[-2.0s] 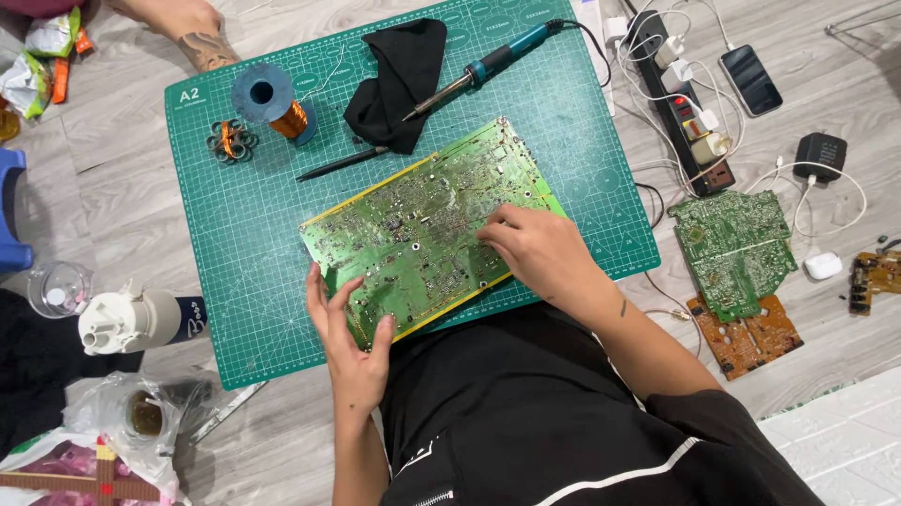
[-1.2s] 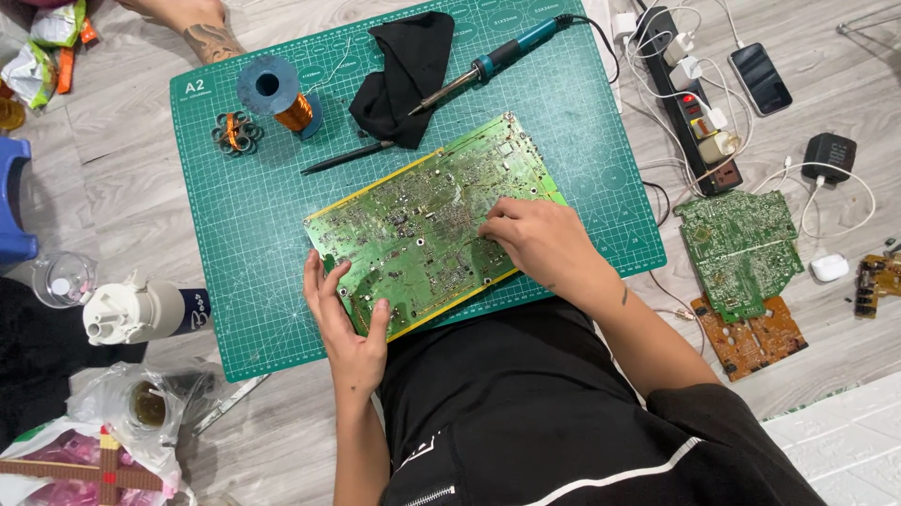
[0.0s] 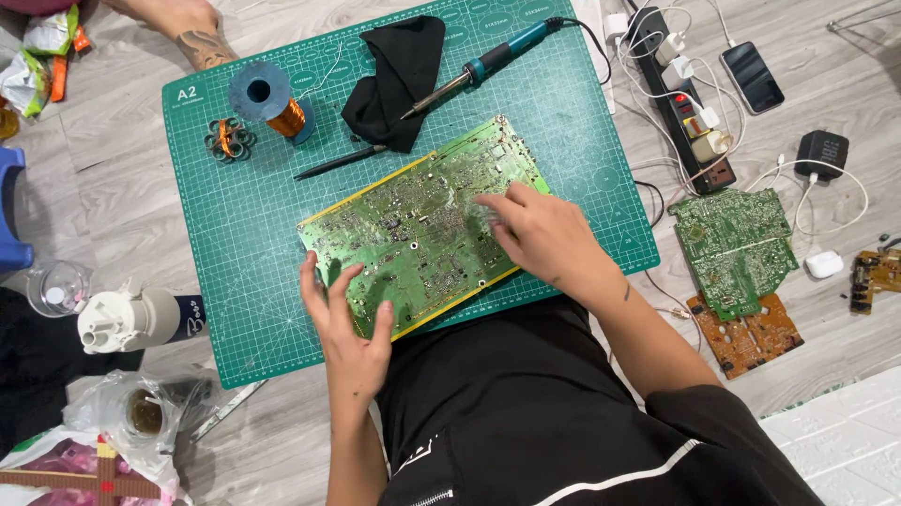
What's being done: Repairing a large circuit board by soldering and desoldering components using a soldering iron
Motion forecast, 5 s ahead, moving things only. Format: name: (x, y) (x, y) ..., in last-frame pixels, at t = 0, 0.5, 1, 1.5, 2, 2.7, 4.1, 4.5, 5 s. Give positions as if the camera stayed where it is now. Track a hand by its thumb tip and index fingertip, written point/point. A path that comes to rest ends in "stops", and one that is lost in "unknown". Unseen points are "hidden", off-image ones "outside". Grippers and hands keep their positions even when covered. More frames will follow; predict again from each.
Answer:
small thin metal tool: (491, 215) (512, 187) (501, 175) (469, 188) (480, 167) (457, 190) (470, 223) (472, 233) (473, 238)
left hand: (391, 302)/(364, 264) (470, 229)/(456, 221) (461, 226)/(455, 229) (463, 226)/(449, 213) (470, 231)/(447, 209) (492, 273)/(456, 232) (497, 283)/(459, 250) stops
right hand: (496, 220)/(484, 204) (520, 196)/(503, 182) (510, 177)/(498, 175) (503, 171)/(475, 184) (492, 168)/(493, 166) (478, 178)/(465, 181) (479, 221)/(473, 217) (479, 235)/(474, 232) (479, 234)/(490, 235)

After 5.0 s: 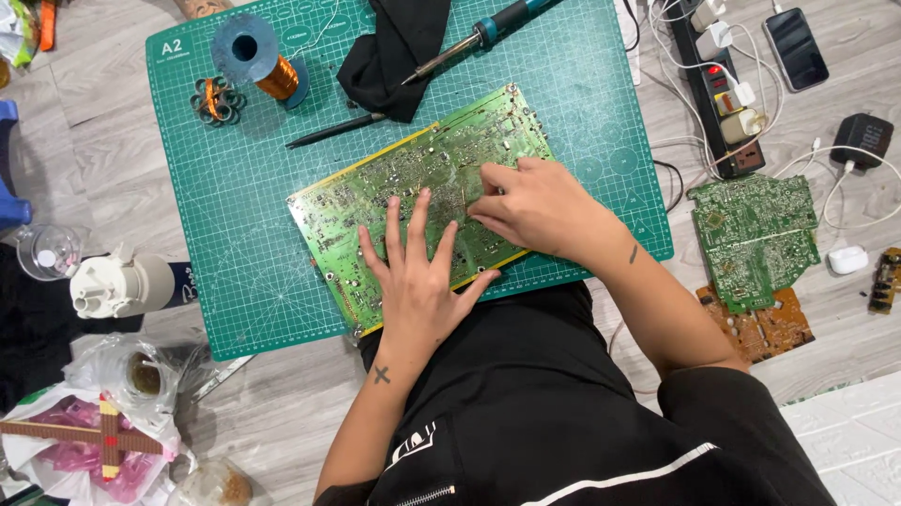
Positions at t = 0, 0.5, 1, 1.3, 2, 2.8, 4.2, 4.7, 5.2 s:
small thin metal tool: (470, 218) (469, 215) (474, 215) (474, 215) (471, 220) hidden hidden (542, 147) (565, 185)
left hand: (494, 268)/(454, 229) (495, 270)/(455, 231) (493, 270)/(454, 231) (494, 271)/(454, 234) (493, 273)/(455, 233) (494, 271)/(456, 229) (436, 281)/(414, 255) (318, 282)/(279, 254) (333, 272)/(291, 244)
right hand: (476, 214)/(489, 215) (473, 208)/(485, 211) (479, 208)/(493, 212) (483, 207)/(492, 212) (474, 212)/(481, 216) (487, 231)/(478, 228) (544, 143)/(550, 158) (534, 155)/(542, 170) (562, 197)/(564, 217)

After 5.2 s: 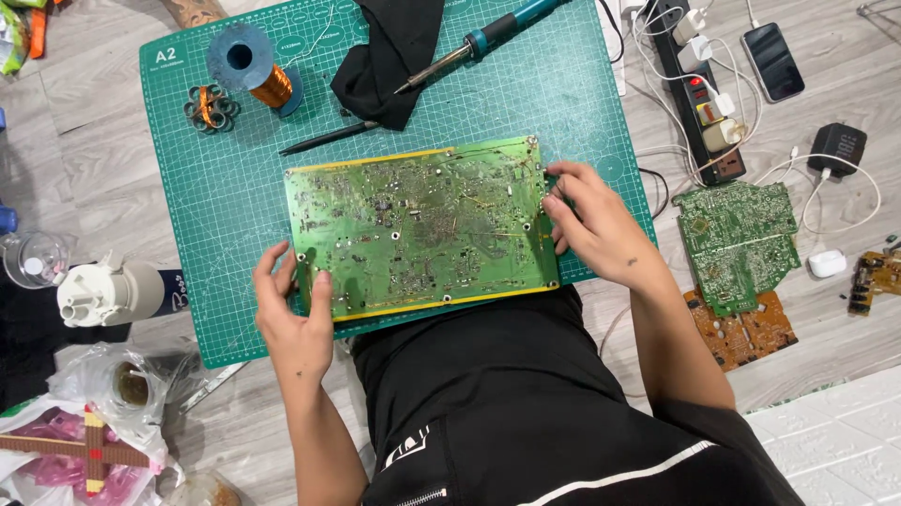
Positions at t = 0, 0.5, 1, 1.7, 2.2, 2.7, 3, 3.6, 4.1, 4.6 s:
large green circuit board: (422, 228) (429, 210) (431, 195) (413, 180) (395, 193) (382, 190) stops
small thin metal tool: (553, 188) (582, 192) (593, 210) hidden hidden (456, 231) (403, 213) hidden hidden hidden
left hand: (325, 275)/(282, 247) (332, 223)/(299, 186) (332, 183)/(308, 144) (359, 105)/(333, 70) (369, 102)/(354, 74) (319, 182)/(323, 198) (326, 235)/(335, 232) (322, 248)/(322, 229) stops
right hand: (551, 200)/(552, 219) (576, 198)/(575, 216) (590, 222)/(567, 196) (558, 287)/(531, 256) (526, 312)/(509, 298) (468, 225)/(475, 229) (410, 208)/(412, 207) (390, 200)/(382, 205) (386, 206)/(385, 204) (385, 202)/(400, 214)

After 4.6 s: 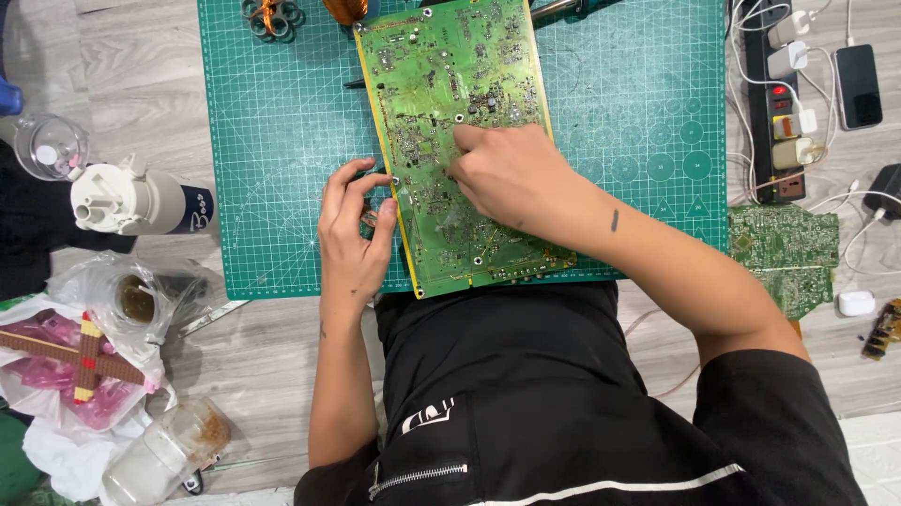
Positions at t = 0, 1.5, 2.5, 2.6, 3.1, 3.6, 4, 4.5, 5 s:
left hand: (391, 198)/(392, 182) (394, 199)/(393, 183) (394, 204)/(392, 183) (395, 204)/(392, 183) (395, 205)/(393, 186) (398, 207)/(395, 184) (404, 202)/(397, 182) (405, 202)/(399, 180) (452, 189)/(451, 179)
right hand: (462, 162)/(473, 178) (470, 169)/(464, 169) (473, 167)/(458, 169) (472, 167)/(457, 168) (471, 169)/(458, 171) (471, 165)/(458, 169) (461, 156)/(471, 177) (472, 155)/(471, 173) (480, 156)/(469, 171)

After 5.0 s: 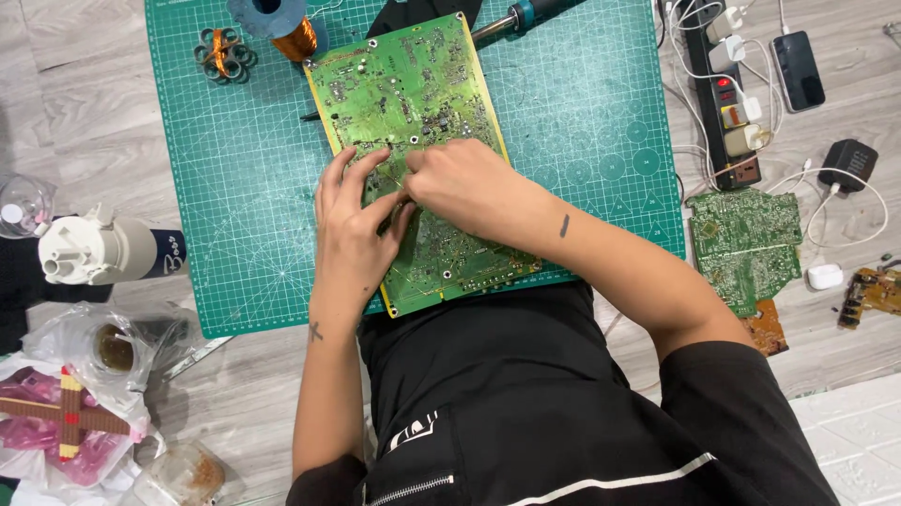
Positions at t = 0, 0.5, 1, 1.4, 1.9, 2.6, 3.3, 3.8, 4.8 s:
left hand: (411, 205)/(409, 196) (414, 196)/(410, 194) (409, 196)/(409, 196) (411, 193)/(409, 199) (412, 194)/(408, 198) (377, 209)/(376, 212) (356, 210)/(364, 201) stops
right hand: (434, 172)/(425, 186) (425, 176)/(416, 178) (429, 182)/(435, 184) (442, 179)/(435, 186) (446, 194)/(435, 196) (432, 172)/(433, 173) (419, 182)/(411, 182) (421, 181)/(417, 185) (403, 181)/(425, 185)

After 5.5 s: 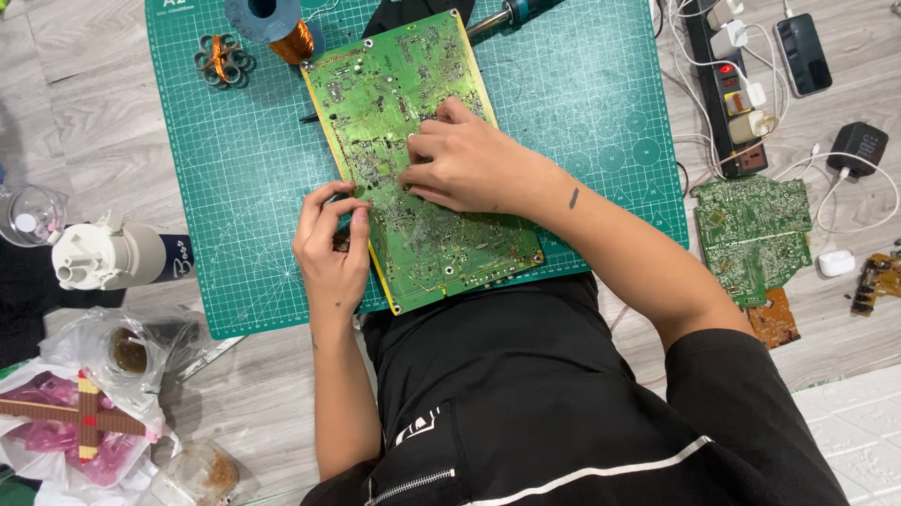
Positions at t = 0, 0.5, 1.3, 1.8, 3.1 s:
large green circuit board: (421, 162) (422, 163) (458, 174) (447, 180) (447, 178)
left hand: (361, 207)/(367, 210) (344, 212)/(315, 176) (380, 310)/(354, 230) (410, 352)/(401, 265) (209, 244)/(205, 261)
right hand: (412, 185)/(416, 176) (487, 102)/(508, 109) (481, 98)/(498, 108) (402, 108)/(427, 113) (652, 126)/(657, 154)

